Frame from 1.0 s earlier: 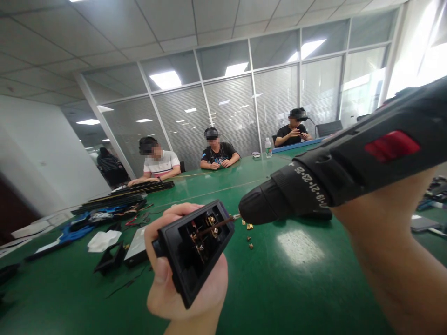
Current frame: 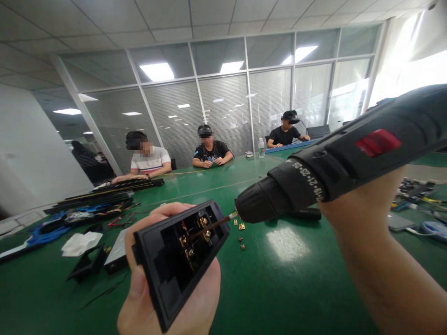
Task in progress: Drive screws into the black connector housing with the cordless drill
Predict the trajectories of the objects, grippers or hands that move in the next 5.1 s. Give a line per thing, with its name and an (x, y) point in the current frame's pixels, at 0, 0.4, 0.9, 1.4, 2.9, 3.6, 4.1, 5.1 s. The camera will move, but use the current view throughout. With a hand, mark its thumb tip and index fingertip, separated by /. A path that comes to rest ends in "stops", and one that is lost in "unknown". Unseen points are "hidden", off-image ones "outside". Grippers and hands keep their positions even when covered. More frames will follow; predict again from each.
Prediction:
black connector housing: (181, 258) (181, 266) (191, 254) (189, 242) (170, 262) (179, 270) (175, 269) (186, 257)
black cordless drill with red switch: (363, 154) (374, 154) (371, 152) (341, 155) (365, 183) (371, 162) (350, 157) (331, 153)
left hand: (133, 267)/(171, 232) (138, 275)/(171, 230) (141, 272)/(175, 223) (141, 250)/(165, 221) (135, 274)/(161, 246) (146, 282)/(170, 266) (141, 283)/(166, 251) (157, 271)/(167, 237)
right hand: (309, 153)/(313, 148) (314, 155)/(328, 163) (313, 146)/(332, 164) (296, 166)/(313, 177) (294, 166)/(313, 155) (305, 164)/(318, 156) (294, 168)/(305, 172) (295, 170)/(302, 173)

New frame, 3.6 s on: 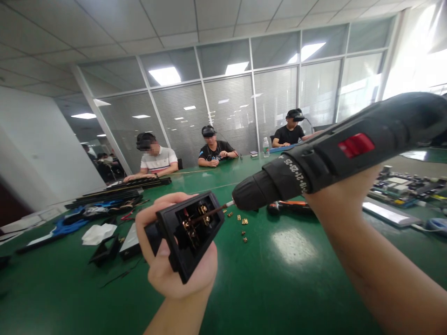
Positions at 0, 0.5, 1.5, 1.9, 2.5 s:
black connector housing: (189, 234) (186, 233) (194, 227) (196, 223) (200, 221)
black cordless drill with red switch: (353, 152) (336, 148) (322, 146) (321, 146) (306, 146)
left hand: (165, 237)/(182, 231) (162, 238)/(179, 221) (172, 234)/(179, 211) (172, 232)/(182, 209) (182, 226)/(184, 207)
right hand: (298, 156)/(308, 148) (288, 160)/(298, 163) (290, 162)/(297, 165) (286, 163)/(296, 164) (285, 168)/(297, 153)

